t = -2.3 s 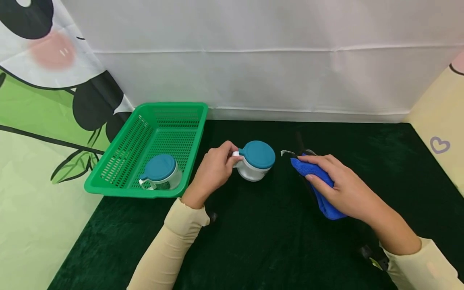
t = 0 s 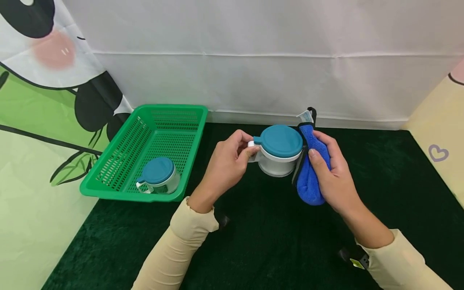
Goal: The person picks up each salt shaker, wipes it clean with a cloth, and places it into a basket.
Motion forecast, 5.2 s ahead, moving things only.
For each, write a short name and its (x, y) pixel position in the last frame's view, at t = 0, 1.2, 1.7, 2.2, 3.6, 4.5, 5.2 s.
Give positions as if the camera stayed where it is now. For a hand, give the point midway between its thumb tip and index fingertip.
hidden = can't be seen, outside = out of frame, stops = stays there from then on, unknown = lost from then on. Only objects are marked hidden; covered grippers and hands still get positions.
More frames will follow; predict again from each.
clear salt shaker with teal lid: (280, 151) (281, 149) (275, 145) (272, 144) (274, 147) (270, 142) (271, 140)
blue and gray cleaning cloth: (310, 164) (310, 166) (304, 175) (300, 180) (302, 164) (284, 172) (285, 171)
left hand: (250, 145) (249, 144) (245, 141) stops
right hand: (304, 142) (305, 144) (298, 150) (294, 155) (293, 150) (270, 177) (268, 175)

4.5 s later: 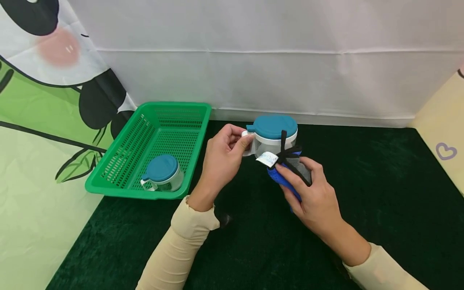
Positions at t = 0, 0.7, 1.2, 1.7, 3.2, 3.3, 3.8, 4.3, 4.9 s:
clear salt shaker with teal lid: (274, 140) (275, 138) (275, 136) (274, 134) (282, 142) (284, 144) (287, 152) (292, 164) (296, 170)
blue and gray cleaning cloth: (289, 171) (289, 169) (284, 165) (280, 160) (312, 162) (317, 159) (325, 161) (337, 173) (345, 171)
left hand: (245, 136) (246, 137) (248, 138) (249, 139) (254, 147) (255, 148) (256, 153) (260, 163) (262, 166)
right hand: (274, 175) (272, 173) (267, 170) (265, 167) (305, 137) (309, 134) (307, 135) (305, 146) (307, 147)

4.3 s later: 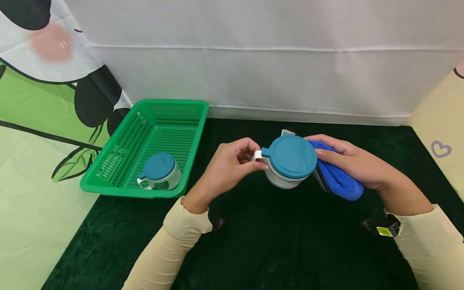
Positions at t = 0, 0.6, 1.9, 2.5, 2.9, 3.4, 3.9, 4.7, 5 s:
clear salt shaker with teal lid: (290, 162) (294, 167) (304, 182) (308, 189) (308, 186) (296, 155) (285, 134) (276, 131) (293, 148)
blue and gray cleaning cloth: (335, 170) (342, 168) (350, 161) (341, 163) (337, 167) (334, 151) (312, 155) (315, 168) (331, 147)
left hand: (258, 161) (260, 164) (272, 172) (276, 177) (276, 175) (262, 152) (257, 138) (250, 137) (264, 150)
right hand: (303, 143) (305, 144) (306, 148) (294, 158) (290, 158) (309, 124) (305, 138) (303, 151) (313, 118)

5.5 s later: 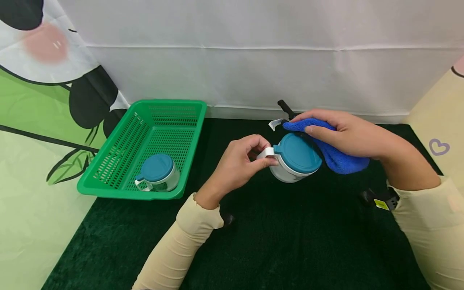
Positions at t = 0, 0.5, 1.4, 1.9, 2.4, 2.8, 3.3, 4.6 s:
clear salt shaker with teal lid: (295, 159) (288, 160) (285, 147) (293, 162) (279, 145) (281, 142) (287, 157) (278, 142)
blue and gray cleaning cloth: (331, 145) (300, 140) (326, 148) (313, 141) (299, 143) (320, 149) (310, 139) (318, 143)
left hand: (267, 157) (268, 154) (256, 148) (266, 159) (257, 144) (253, 143) (260, 153) (254, 144)
right hand: (293, 124) (278, 134) (301, 128) (284, 133) (280, 147) (296, 130) (281, 130) (291, 137)

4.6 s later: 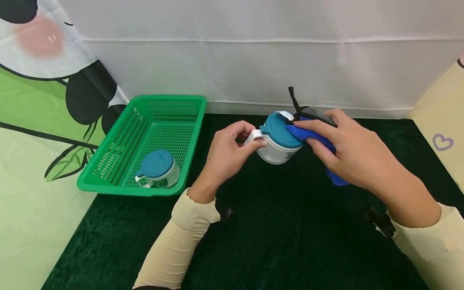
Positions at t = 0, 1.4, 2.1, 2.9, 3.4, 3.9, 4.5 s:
clear salt shaker with teal lid: (280, 139) (285, 140) (283, 139) (242, 101) (198, 86) (170, 99) (162, 119)
blue and gray cleaning cloth: (320, 139) (324, 141) (299, 146) (318, 171) (326, 173) stops
left hand: (256, 140) (259, 141) (258, 137) (213, 107) (172, 92) (146, 98) (140, 111)
right hand: (293, 133) (298, 129) (282, 153) (296, 168) (303, 169) stops

